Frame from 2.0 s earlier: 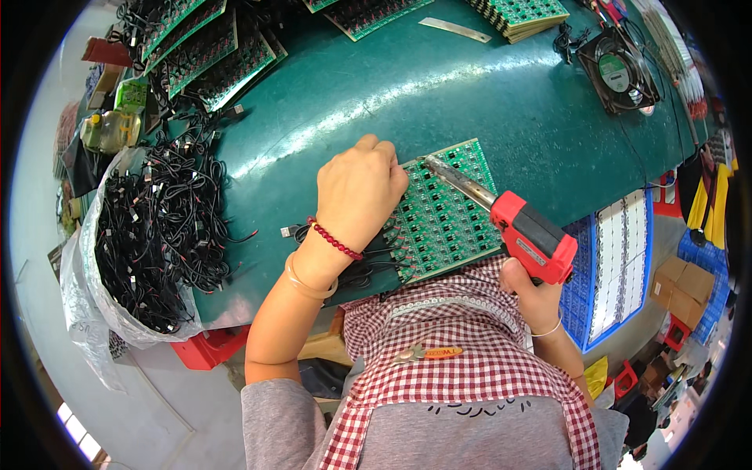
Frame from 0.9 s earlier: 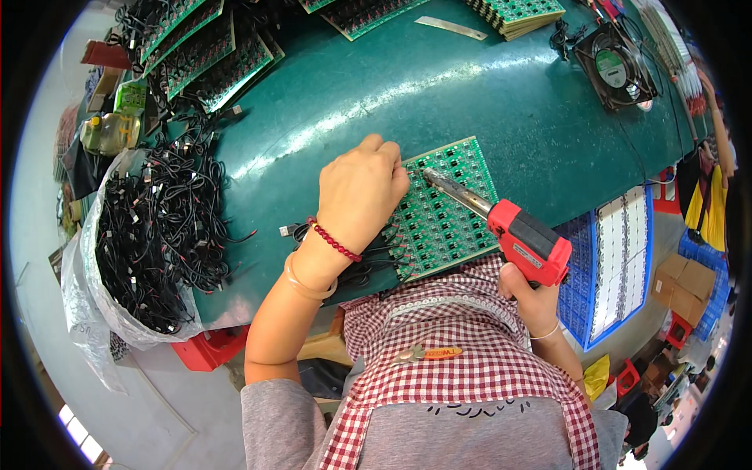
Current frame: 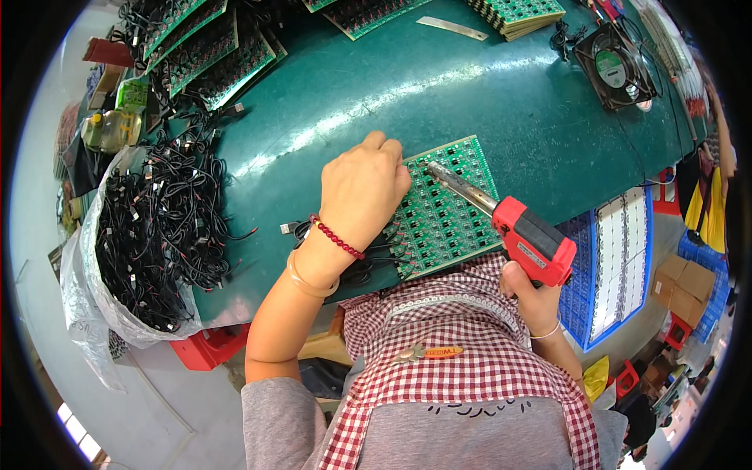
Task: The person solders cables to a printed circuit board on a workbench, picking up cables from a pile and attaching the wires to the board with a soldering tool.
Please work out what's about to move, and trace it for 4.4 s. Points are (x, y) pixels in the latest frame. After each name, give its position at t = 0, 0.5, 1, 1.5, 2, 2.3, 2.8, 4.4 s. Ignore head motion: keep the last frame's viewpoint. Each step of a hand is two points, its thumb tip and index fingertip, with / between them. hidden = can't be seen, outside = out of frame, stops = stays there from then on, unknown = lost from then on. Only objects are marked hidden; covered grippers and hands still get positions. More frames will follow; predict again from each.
red soldering gun: (518, 228) (545, 219) (555, 216) (565, 206) (513, 188) (507, 191) (513, 188) (521, 229)
black USB cable: hidden (228, 118) (298, 141) (377, 191) (455, 257) (450, 259) (446, 254) hidden
left hand: (397, 167)/(389, 168) (225, 119)/(227, 112) (284, 147)/(276, 134) (375, 165)/(376, 201) (449, 263)/(445, 262) (445, 264)/(446, 257) (445, 245)/(438, 242) unknown
right hand: (499, 272)/(504, 253) (527, 255)/(527, 235) (534, 253)/(533, 231) (527, 253)/(535, 219) (473, 255)/(475, 240) (472, 259)/(474, 247) (476, 249)/(477, 238) (504, 271)/(507, 256)

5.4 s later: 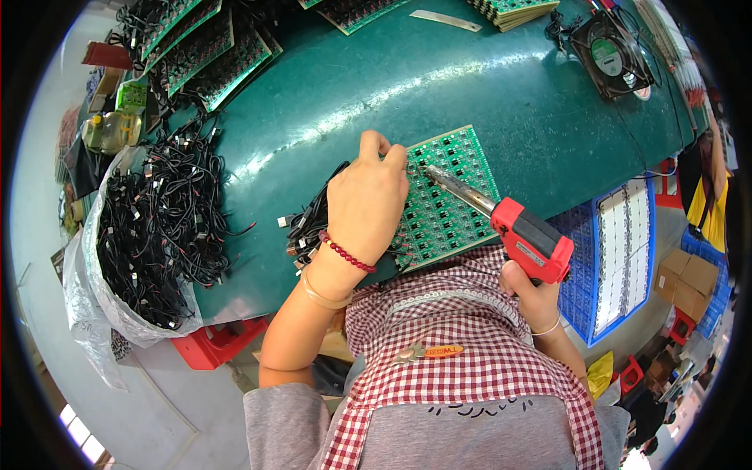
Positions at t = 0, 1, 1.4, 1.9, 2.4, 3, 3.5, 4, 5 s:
red soldering gun: (517, 228) (532, 221) (566, 215) (567, 217) (521, 176) (505, 180) (499, 188) (505, 188) (554, 215)
black USB cable: hidden hidden hidden (236, 96) (407, 253) (425, 272) (417, 272) (437, 274) (382, 166)
left hand: (396, 171)/(393, 169) (396, 169)/(391, 166) (282, 112)/(279, 98) (249, 100)/(251, 103) (418, 251)/(408, 249) (444, 266)/(435, 264) (441, 260)/(432, 261) (437, 269)/(439, 268) (397, 181)/(397, 178)
right hand: (501, 270)/(505, 253) (517, 259)/(517, 239) (544, 249)/(543, 224) (544, 251)/(544, 225) (477, 241)/(481, 214) (470, 260)/(479, 213) (461, 260)/(464, 244) (469, 263)/(470, 251) (530, 252)/(528, 252)

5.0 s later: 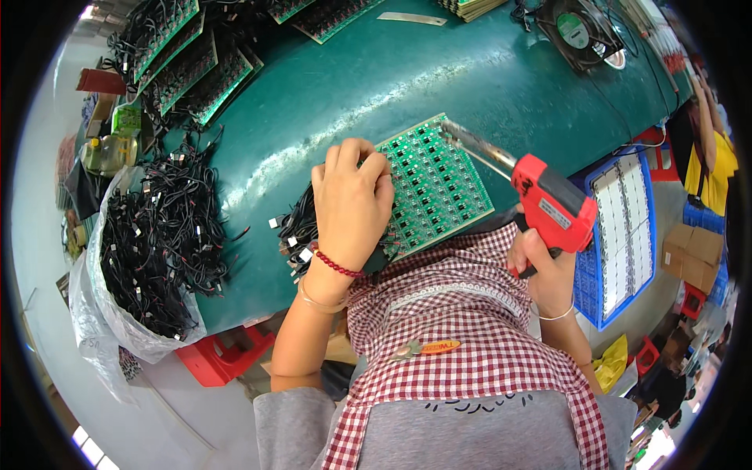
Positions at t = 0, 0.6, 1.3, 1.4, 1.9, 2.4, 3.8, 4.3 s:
red soldering gun: (541, 192) (506, 211) (504, 213) (507, 211) (499, 213) (514, 211) (504, 223) (514, 221)
right hand: (520, 232)/(519, 233) (498, 249)/(498, 231) (495, 250)/(495, 244) (497, 248)/(499, 243) (491, 249)/(495, 248) (497, 253)/(499, 239) (495, 256)/(497, 256) (503, 254)/(503, 261)

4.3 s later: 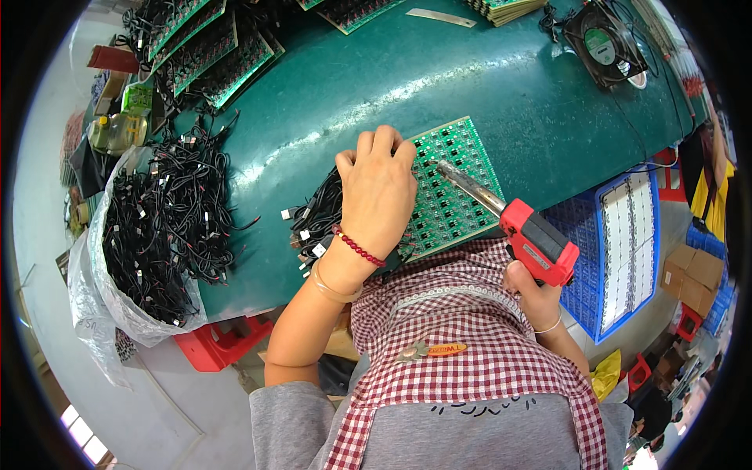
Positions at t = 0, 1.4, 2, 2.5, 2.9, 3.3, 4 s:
red soldering gun: (526, 230) (579, 215) (578, 208) (580, 206) (559, 180) (527, 180) (504, 171)
black USB cable: hidden hidden (256, 119) (242, 126) (397, 314) (417, 326) (408, 325)
right hand: (513, 262)/(512, 269) (556, 245)/(553, 222) (557, 238)/(553, 217) (559, 237)/(554, 214) (509, 234)/(525, 191) (489, 235)/(492, 220) (472, 237)/(478, 222)

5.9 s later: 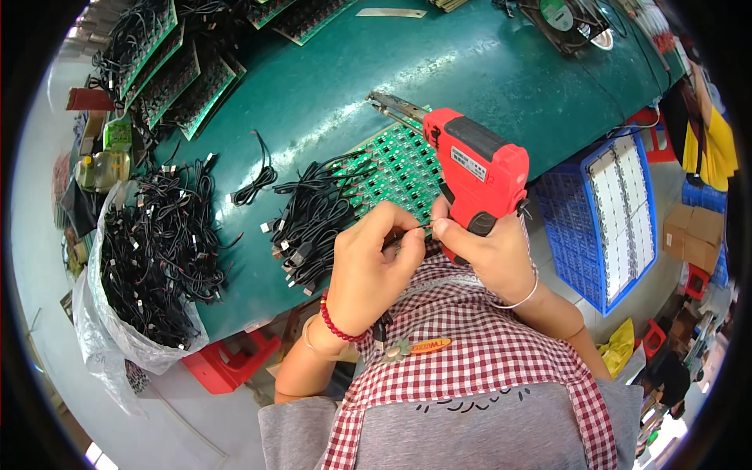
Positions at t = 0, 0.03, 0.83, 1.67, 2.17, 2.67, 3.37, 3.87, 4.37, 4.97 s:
red soldering gun: (463, 153) (462, 153) (469, 148) (505, 208) (501, 215) (508, 213) (509, 212) (515, 217) (504, 224) (508, 222)
black USB cable: (382, 321) (382, 322) (376, 323) (317, 174) stops
left hand: (416, 233)/(408, 230) (416, 232)/(409, 229) (407, 230)/(403, 229) (374, 179)/(369, 180) stops
right hand: (438, 222)/(439, 214) (437, 223)/(439, 214) (449, 212)/(456, 182) (501, 244)/(497, 226) (492, 251)/(492, 232) (500, 250)/(500, 231) (501, 248)/(498, 232) (504, 255)/(502, 233) (495, 258)/(496, 255) (500, 257)/(499, 250)

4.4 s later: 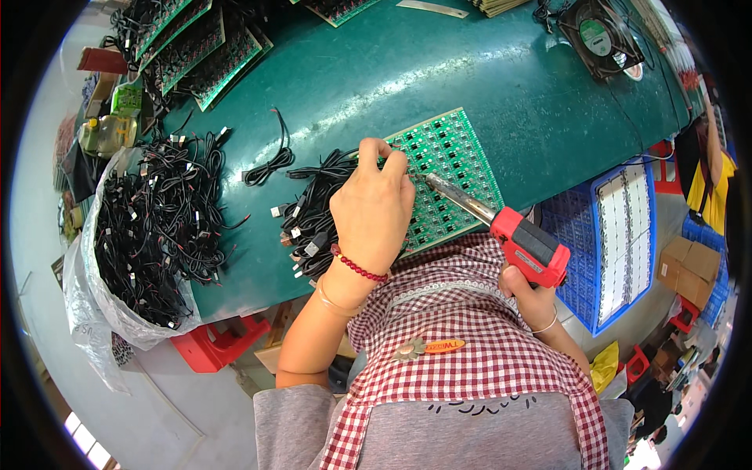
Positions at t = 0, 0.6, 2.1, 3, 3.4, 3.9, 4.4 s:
red soldering gun: (518, 236) (522, 234) (568, 216) (516, 176) (482, 180) (523, 169) (545, 214)
black USB cable: (271, 164) (271, 164) (271, 164) (421, 252) (419, 260) (400, 250) (385, 164)
left hand: (401, 175)/(399, 173) (401, 175)/(400, 171) (350, 122)/(329, 123) (447, 254)/(438, 258) (442, 251)/(435, 251) (418, 240)/(415, 241) (400, 183)/(397, 184)
right hand: (506, 268)/(506, 266) (510, 268)/(509, 261) (550, 244)/(544, 222) (472, 240)/(470, 225) (465, 249)/(469, 233) (497, 228)/(496, 220) (532, 251)/(529, 242)

